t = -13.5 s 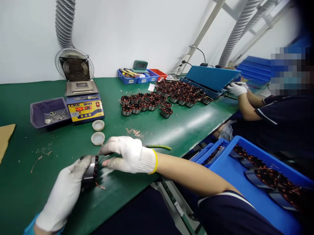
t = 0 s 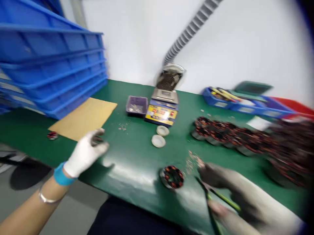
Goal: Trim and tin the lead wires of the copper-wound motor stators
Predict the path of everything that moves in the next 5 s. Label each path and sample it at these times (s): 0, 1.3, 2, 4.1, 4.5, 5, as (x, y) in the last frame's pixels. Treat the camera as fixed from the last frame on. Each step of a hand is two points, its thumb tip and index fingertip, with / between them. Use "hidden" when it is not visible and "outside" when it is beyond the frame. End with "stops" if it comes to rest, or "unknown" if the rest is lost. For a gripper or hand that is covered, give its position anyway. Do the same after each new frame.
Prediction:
copper-wound motor stator: (172, 177) (167, 174) (160, 165) hidden (162, 169) (161, 170)
green-handled cutting pliers: (214, 199) (214, 199) (214, 199) (212, 186) (181, 167) (180, 164)
left hand: (104, 143)/(99, 131) (170, 188)/(167, 174) (159, 171)/(160, 152) unknown
right hand: (201, 187)/(199, 164) (197, 170)/(194, 167) (154, 183)/(165, 163) (219, 198)/(216, 174) (199, 180)/(192, 158) (203, 176)/(191, 157)

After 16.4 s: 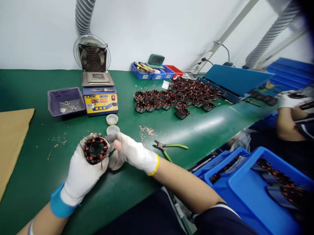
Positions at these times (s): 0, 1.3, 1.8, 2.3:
copper-wound motor stator: (97, 149) (97, 50) (95, 56) (86, 59)
left hand: (109, 154)/(94, 137) (104, 147)/(97, 135) (105, 149)/(99, 136) (105, 148)/(101, 136)
right hand: (97, 149)/(102, 144) (99, 60)/(99, 41) (97, 63)/(97, 47) (87, 59)/(87, 59)

